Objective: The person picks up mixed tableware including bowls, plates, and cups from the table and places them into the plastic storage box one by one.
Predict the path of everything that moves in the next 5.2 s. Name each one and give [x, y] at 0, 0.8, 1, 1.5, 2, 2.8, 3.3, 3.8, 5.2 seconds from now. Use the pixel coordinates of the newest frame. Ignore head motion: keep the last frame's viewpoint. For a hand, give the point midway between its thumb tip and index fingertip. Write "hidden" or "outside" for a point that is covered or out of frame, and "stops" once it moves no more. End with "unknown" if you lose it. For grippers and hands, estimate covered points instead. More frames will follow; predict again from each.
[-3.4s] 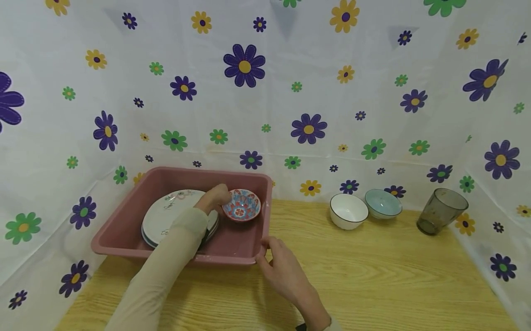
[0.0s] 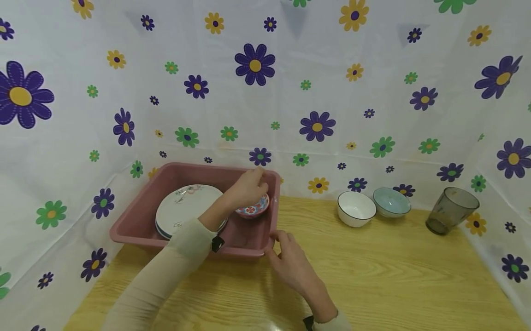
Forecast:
left hand: [259, 179] [264, 193] [259, 194] [259, 200] stops
right hand: [259, 235] [261, 237] [263, 237] [263, 237] [263, 237] [314, 212] [366, 216] [367, 214] [357, 209]

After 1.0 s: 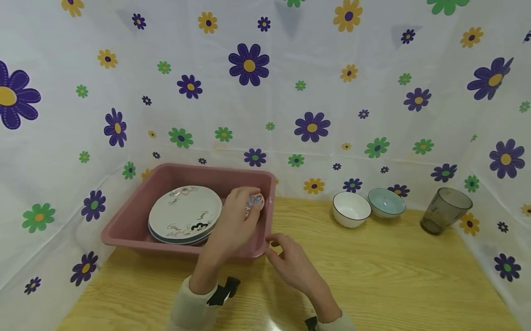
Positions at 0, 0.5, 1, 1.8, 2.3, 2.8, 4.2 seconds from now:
right hand: [258, 238] [258, 239] [258, 239] [309, 213] [361, 216] [362, 215] [352, 210]

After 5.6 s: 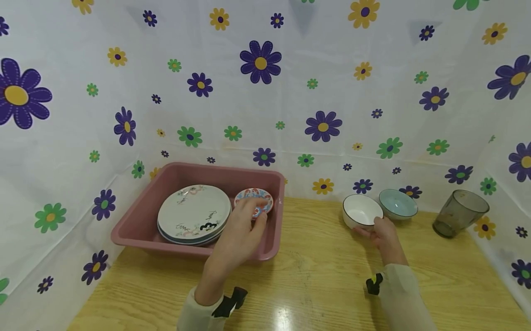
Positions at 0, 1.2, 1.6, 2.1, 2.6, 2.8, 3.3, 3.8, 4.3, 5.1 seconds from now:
white bowl with dark rim: [363, 212] [368, 207] [367, 211] [364, 214] [370, 213] [369, 212] [359, 211] [348, 215] [337, 224] [330, 237]
left hand: [259, 205] [261, 206] [261, 207] [261, 207] [264, 207] [264, 208] [267, 208] [272, 210] [284, 210] [295, 218]
right hand: [362, 214] [370, 204] [367, 208] [366, 211] [372, 209] [373, 207] [363, 204] [351, 205] [340, 209] [331, 216]

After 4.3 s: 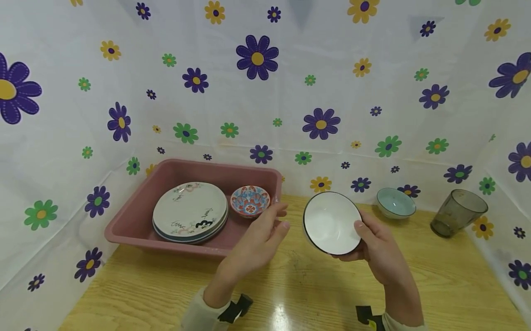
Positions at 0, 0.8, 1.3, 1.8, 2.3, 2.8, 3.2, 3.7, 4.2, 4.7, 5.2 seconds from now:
white bowl with dark rim: [333, 223] [325, 237] [324, 236] [319, 233] [311, 225] [303, 217] [288, 206] [268, 195] [254, 190] [237, 183] [238, 183]
left hand: [279, 209] [291, 217] [289, 219] [286, 216] [279, 210] [270, 204] [256, 196] [240, 192] [228, 188] [212, 181] [213, 179]
right hand: [337, 208] [328, 216] [328, 214] [327, 212] [325, 209] [319, 207] [306, 213] [285, 228] [265, 240] [259, 241] [257, 236]

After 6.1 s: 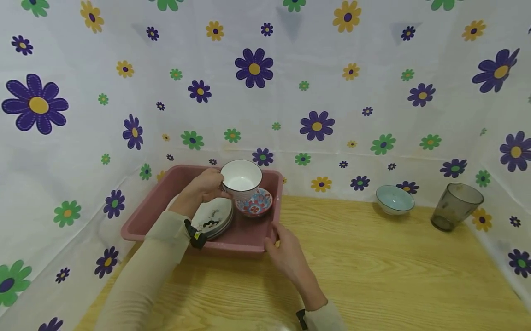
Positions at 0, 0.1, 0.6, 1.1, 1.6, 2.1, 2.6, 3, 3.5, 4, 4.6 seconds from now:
white bowl with dark rim: [241, 178] [242, 179] [246, 181] [251, 188] [255, 191] stops
left hand: [224, 177] [225, 177] [227, 181] [232, 187] [231, 186] [231, 186] [232, 186] [232, 185] [232, 178] [232, 171] [240, 171]

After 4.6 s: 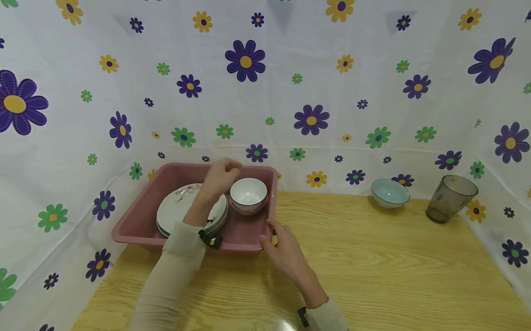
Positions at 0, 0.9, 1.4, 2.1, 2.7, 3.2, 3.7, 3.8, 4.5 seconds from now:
left hand: [234, 168] [237, 181] [238, 190] [239, 192] [239, 192] [240, 193] [246, 196] [248, 197] [256, 201]
right hand: [257, 224] [257, 224] [257, 224] [261, 223] [281, 214] [322, 201] [363, 201] [366, 202] [386, 202]

